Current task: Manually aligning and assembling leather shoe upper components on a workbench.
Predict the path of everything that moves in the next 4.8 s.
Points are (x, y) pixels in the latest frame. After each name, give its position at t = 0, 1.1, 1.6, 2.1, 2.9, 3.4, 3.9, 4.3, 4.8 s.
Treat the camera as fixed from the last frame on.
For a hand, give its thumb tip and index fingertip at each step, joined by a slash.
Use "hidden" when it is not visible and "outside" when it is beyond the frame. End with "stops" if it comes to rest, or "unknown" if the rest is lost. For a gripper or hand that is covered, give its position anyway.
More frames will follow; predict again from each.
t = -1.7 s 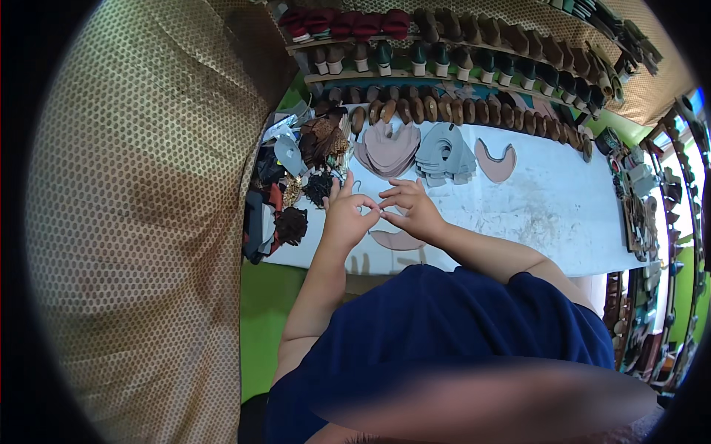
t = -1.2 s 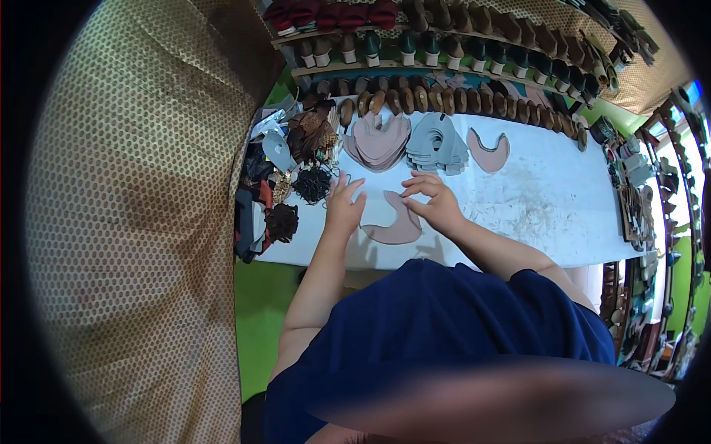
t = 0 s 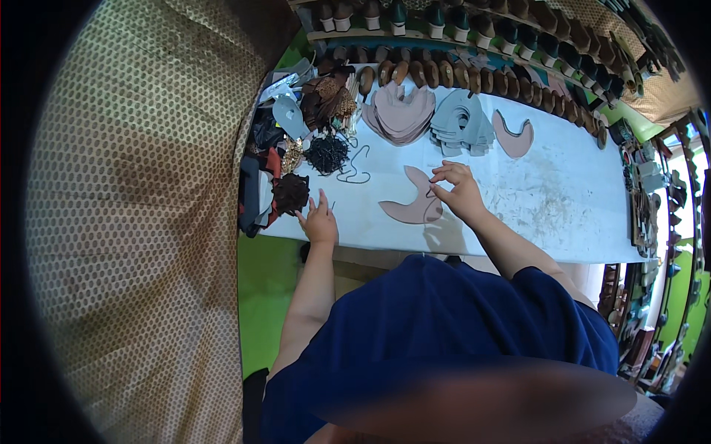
thin black trim strip: (428, 208) (431, 199) (431, 200) (434, 198) (411, 207) (416, 199) (417, 203) (417, 209) (415, 211)
left hand: (331, 213)/(320, 191) (383, 223)/(374, 202) (382, 223)/(376, 202) (379, 223)/(380, 203) (382, 227)/(385, 204) (381, 226)/(380, 202) (384, 223)/(384, 203) (386, 219)/(384, 202) (391, 219)/(394, 201)
right hand: (434, 188)/(436, 182) (391, 208)/(391, 204) (387, 207)/(387, 204) (392, 199)/(392, 197) (438, 202)/(435, 199) (448, 195)/(448, 190) (452, 206)/(451, 200) (450, 215)/(448, 207) (449, 221)/(447, 215)

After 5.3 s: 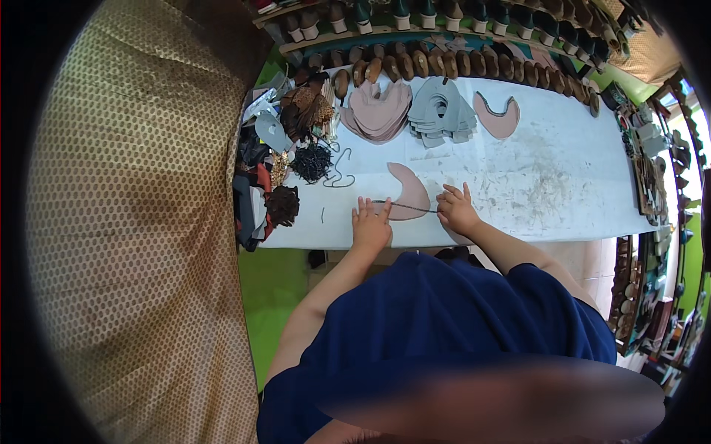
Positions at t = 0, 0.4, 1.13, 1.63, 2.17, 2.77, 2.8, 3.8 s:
pink U-shaped leather upper: (412, 201) (412, 201) (412, 201) (412, 201) (412, 201) (409, 202) (410, 202) (412, 221)
left hand: (384, 222)/(388, 198) (376, 222)/(370, 196) (386, 227)/(391, 201) (388, 228)/(391, 202) (392, 227)/(389, 200) (395, 226)/(395, 199) (395, 227)/(394, 200) (400, 236)/(400, 208)
right hand: (441, 216)/(441, 211) (444, 216)/(444, 213) (447, 195)/(446, 192) (437, 175)/(437, 173) (434, 181)/(430, 175) (426, 216)/(423, 210) (425, 215)/(422, 209) (435, 201)/(431, 197)

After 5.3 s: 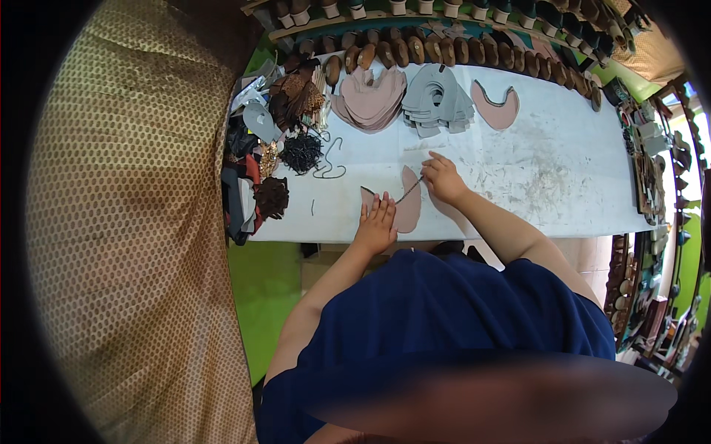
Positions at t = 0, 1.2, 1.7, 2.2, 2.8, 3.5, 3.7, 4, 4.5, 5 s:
thin black trim strip: (400, 199) (400, 207) (407, 203) (407, 199) (410, 196) (412, 188) (411, 186) (414, 182) (407, 181) (406, 180)
left hand: (395, 228)/(392, 199) (397, 231)/(395, 201) (401, 233)/(400, 202) (402, 232)/(401, 203) (405, 226)/(406, 199) (409, 216)/(409, 192) (412, 215)/(412, 190) (410, 214)/(411, 189) stops
right hand: (426, 180)/(426, 173) (429, 202)/(424, 197) (429, 196)/(427, 191) (422, 189)/(420, 178) unknown

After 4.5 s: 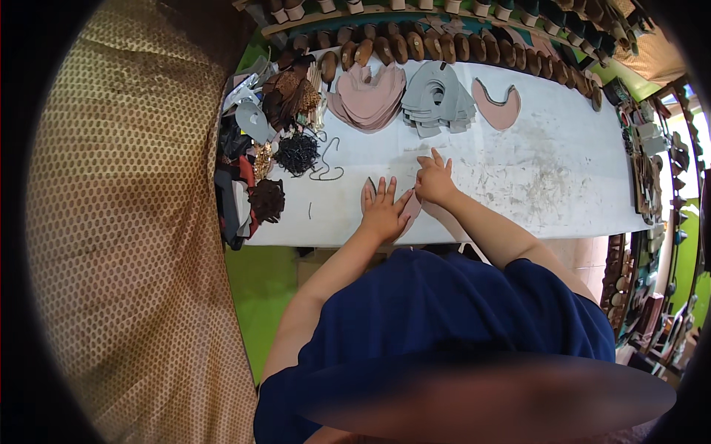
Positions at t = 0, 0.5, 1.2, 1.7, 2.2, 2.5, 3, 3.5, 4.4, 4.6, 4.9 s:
thin black trim strip: (412, 190) (412, 190) (360, 216) stops
left hand: (407, 215)/(410, 191) (407, 214)/(409, 190) (346, 218)/(327, 193) (346, 212)/(327, 189) stops
right hand: (420, 188)/(421, 185) (420, 185)/(423, 178) (420, 211)/(418, 182) unknown

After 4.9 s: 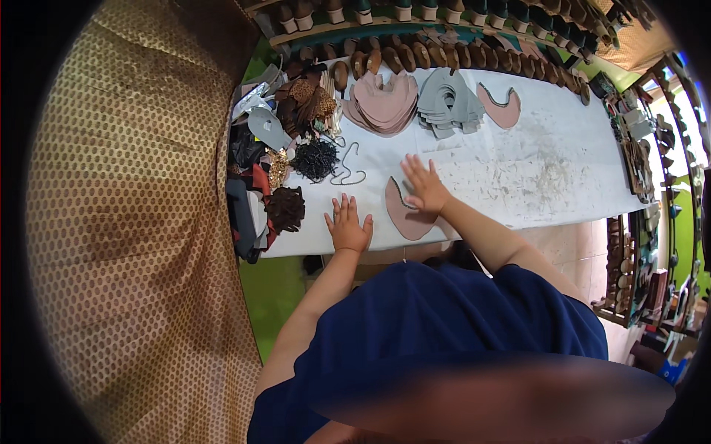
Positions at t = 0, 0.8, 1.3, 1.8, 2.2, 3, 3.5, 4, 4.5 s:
pink U-shaped leather upper: (411, 224) (411, 224) (411, 224) (411, 224) (409, 226) (459, 152) (502, 114) stops
thin black trim strip: (403, 202) (403, 202) (403, 202) (403, 202) (400, 184) hidden hidden hidden (500, 104)
right hand: (402, 201)/(403, 162) (388, 205)/(391, 170) (404, 172)/(406, 139) (419, 157)/(426, 129) (413, 234)/(401, 198) (467, 146)/(460, 136) (497, 107)/(492, 105) (472, 111)/(470, 100) (381, 136)/(366, 121)

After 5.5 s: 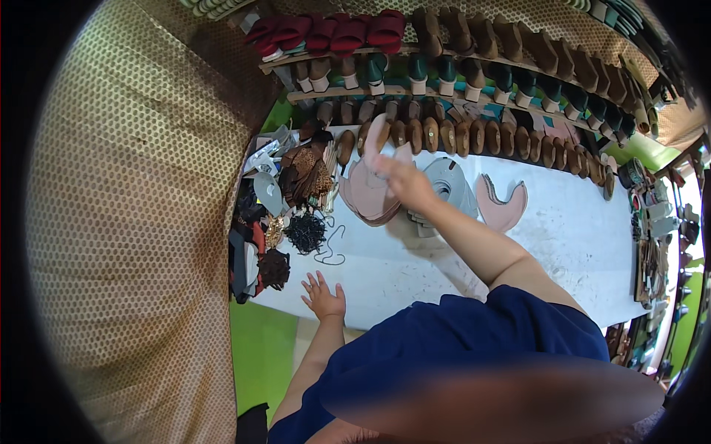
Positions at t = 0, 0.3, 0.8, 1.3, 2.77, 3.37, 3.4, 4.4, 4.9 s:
pink U-shaped leather upper: (380, 155) (394, 280) stops
thin black trim strip: (332, 238) (332, 238) (332, 238) (331, 237) (419, 239) (399, 254) (399, 253) (399, 264) (398, 264)
right hand: (387, 179)/(381, 169) (414, 287)/(398, 288) (362, 251)/(357, 245) (347, 234)/(348, 233) (426, 222)/(425, 221) (427, 233)/(425, 234) (432, 231)/(429, 233) (366, 269)/(366, 266) (365, 270)/(367, 264)

